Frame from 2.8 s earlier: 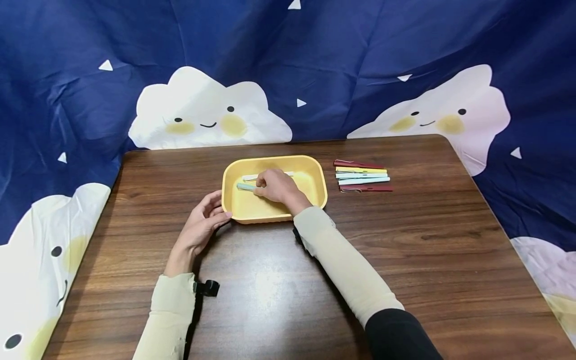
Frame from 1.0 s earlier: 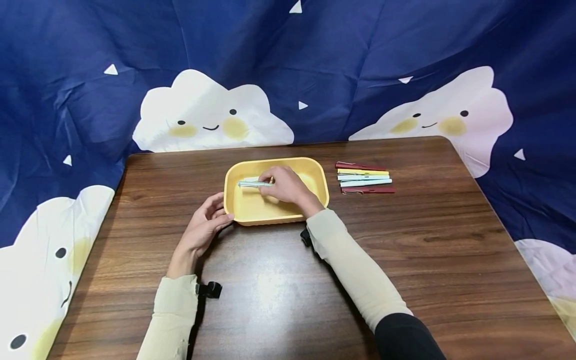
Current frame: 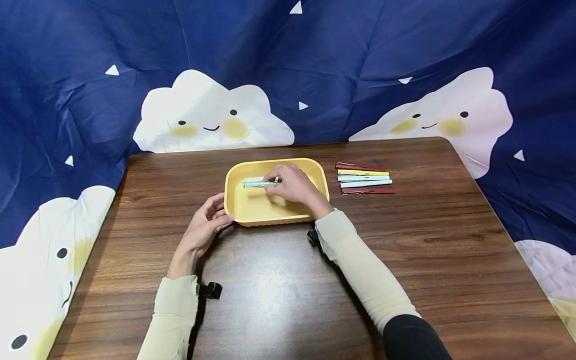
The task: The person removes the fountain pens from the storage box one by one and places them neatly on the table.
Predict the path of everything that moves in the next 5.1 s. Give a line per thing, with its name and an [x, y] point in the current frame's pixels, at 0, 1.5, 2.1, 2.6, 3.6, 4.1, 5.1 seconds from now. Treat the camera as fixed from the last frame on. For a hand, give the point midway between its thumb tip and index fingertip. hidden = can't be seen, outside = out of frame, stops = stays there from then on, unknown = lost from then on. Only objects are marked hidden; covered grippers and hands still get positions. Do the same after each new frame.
light blue fountain pen: [269, 184] [311, 173] [331, 169] [343, 168] [359, 163] stops
right hand: [271, 186] [313, 174] [332, 170] [346, 168] [361, 161] stops

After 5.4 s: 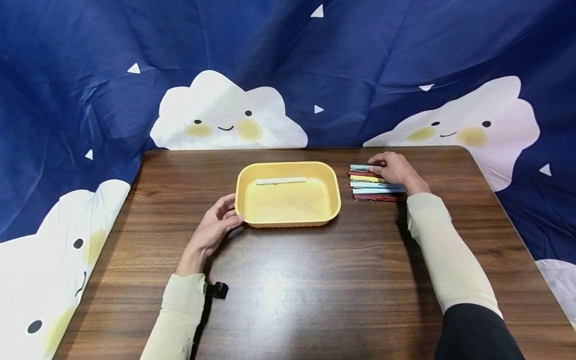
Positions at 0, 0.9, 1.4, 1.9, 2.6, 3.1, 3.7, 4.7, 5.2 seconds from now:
right hand: [375, 165] [359, 159] [346, 159] [332, 164] [309, 172] [295, 177] [285, 177] [283, 192] [284, 194]

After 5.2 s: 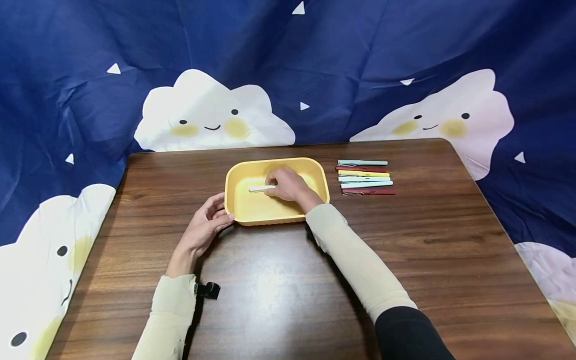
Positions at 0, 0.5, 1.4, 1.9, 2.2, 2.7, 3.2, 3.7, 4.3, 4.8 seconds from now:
white fountain pen: [273, 187] [271, 188] [272, 185] [276, 183] [281, 180] [286, 176] [297, 177] [308, 180] [327, 183] [343, 187]
right hand: [273, 192] [271, 192] [271, 188] [276, 185] [280, 183] [286, 179] [297, 179] [309, 182] [326, 186] [342, 189]

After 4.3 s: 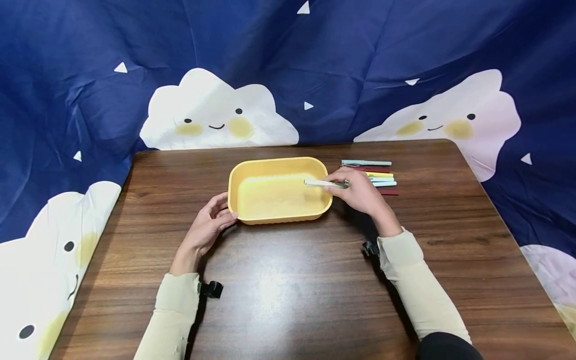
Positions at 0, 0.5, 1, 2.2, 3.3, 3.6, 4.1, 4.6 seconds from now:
white fountain pen: [330, 183] [346, 187] [359, 189] [371, 196] stops
right hand: [329, 185] [345, 189] [358, 190] [369, 197] [372, 199] [372, 199] [373, 197] [376, 195]

